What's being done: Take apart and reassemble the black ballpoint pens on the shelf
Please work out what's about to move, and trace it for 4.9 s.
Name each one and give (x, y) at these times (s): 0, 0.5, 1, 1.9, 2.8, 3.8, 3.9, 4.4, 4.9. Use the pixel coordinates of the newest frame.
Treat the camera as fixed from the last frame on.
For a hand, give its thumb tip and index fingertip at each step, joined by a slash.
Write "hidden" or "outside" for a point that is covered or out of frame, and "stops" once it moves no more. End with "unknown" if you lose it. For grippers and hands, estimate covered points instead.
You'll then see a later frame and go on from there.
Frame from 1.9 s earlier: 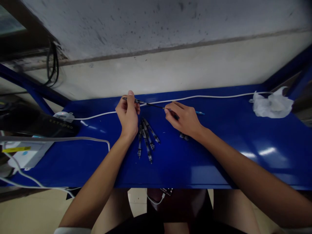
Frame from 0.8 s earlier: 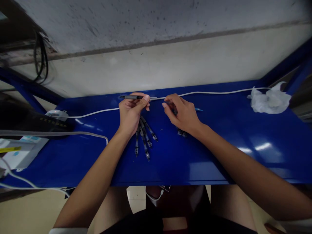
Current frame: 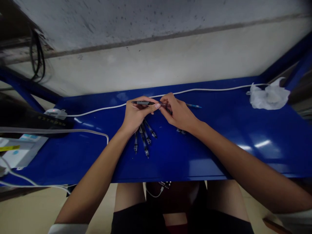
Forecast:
black ballpoint pen: (153, 104) (154, 101) (156, 102) (157, 100) (156, 100) (155, 100) (155, 100) (153, 99) (153, 96)
left hand: (162, 106)/(159, 103) (157, 98)/(158, 98) (163, 105)/(160, 101) (161, 102)/(159, 100) (159, 101)/(158, 99) (158, 100)/(157, 98) (158, 100)/(157, 98) (156, 98)/(155, 98) (152, 96)/(151, 99)
right hand: (160, 109)/(161, 105) (160, 108)/(161, 105) (161, 108)/(160, 105) (161, 105)/(159, 105) (161, 104)/(159, 104) (161, 104)/(159, 105) (160, 105)/(159, 104) (159, 103)/(158, 109) (159, 100)/(160, 106)

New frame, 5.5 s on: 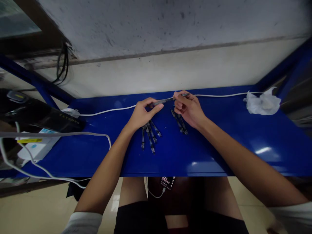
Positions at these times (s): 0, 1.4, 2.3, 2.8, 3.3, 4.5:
black ballpoint pen: (168, 100) (147, 122) (148, 121) (148, 121) (148, 121) hidden
black ballpoint pen: (177, 121) (177, 121) (177, 121) (177, 121) (188, 113) (176, 115)
left hand: (164, 106)/(162, 106) (155, 145)/(155, 132) (147, 135)/(154, 123) (149, 135)/(153, 125) (149, 134)/(153, 123) (167, 108)/(170, 102)
right hand: (174, 93)/(177, 99) (191, 84)/(194, 98) (150, 138)/(151, 125) (180, 122)/(182, 125) (191, 123)/(189, 124) (180, 121)/(175, 121)

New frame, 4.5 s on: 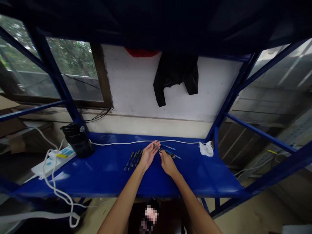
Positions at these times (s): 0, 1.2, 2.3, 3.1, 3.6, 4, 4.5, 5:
left hand: (154, 144)/(156, 141) (158, 148)/(157, 145) (156, 146)/(154, 149) (147, 142)/(147, 141) (148, 142)/(148, 140) (148, 142)/(148, 140) (161, 150)/(159, 143) (153, 145)/(150, 141)

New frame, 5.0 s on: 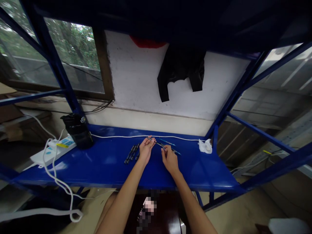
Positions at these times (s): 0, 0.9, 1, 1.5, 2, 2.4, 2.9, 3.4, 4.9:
black ballpoint pen: (161, 146) (160, 143) (158, 140) (152, 132) stops
left hand: (154, 140)/(152, 136) (161, 143)/(159, 140) (159, 140)/(157, 137) (154, 133)/(153, 132) (155, 136)/(154, 134) (155, 135)/(154, 134) (154, 135)/(154, 134) (155, 135)/(154, 133) (154, 134)/(152, 135)
right hand: (163, 150)/(163, 148) (161, 146)/(162, 146) (158, 143)/(160, 143) (153, 136)/(154, 137) stops

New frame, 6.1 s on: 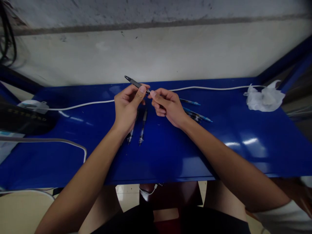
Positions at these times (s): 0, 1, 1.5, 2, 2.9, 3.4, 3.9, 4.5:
black ballpoint pen: (145, 90) (173, 97) (176, 102) (176, 103) (164, 96) (148, 99) (146, 121) (144, 127)
left hand: (147, 87)/(149, 90) (112, 74)/(139, 87) (122, 79)/(143, 93) (127, 80)/(144, 95) (164, 103)/(158, 96) (133, 78)/(130, 82) (151, 103)/(153, 98) (147, 111)/(151, 109)
right hand: (150, 91)/(155, 100) (179, 70)/(178, 93) (186, 74)/(185, 95) (187, 75)/(185, 95) (183, 72)/(177, 90) (149, 99)/(150, 97) (145, 119)/(147, 113) (149, 120)/(150, 118)

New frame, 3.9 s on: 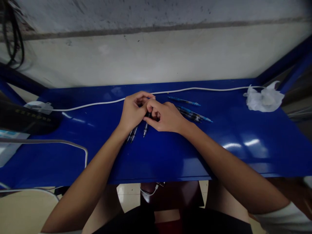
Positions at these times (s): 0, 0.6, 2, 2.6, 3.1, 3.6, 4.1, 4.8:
black ballpoint pen: (148, 121) (146, 127) (151, 128) stops
black ballpoint pen: (190, 116) (190, 116) (195, 103) (151, 79) (153, 95) (155, 97) (154, 98) (152, 97)
left hand: (152, 103)/(155, 99) (148, 111)/(152, 109) (159, 111)/(165, 109) (155, 104)/(158, 88) (146, 91)/(156, 85) (147, 86)/(150, 86) (146, 86)/(150, 87) (152, 91)/(151, 89)
right hand: (146, 120)/(148, 114) (151, 120)/(152, 118) (200, 110)/(199, 111) (156, 89)/(156, 91) (153, 100)/(150, 96) (153, 100)/(153, 105) stops

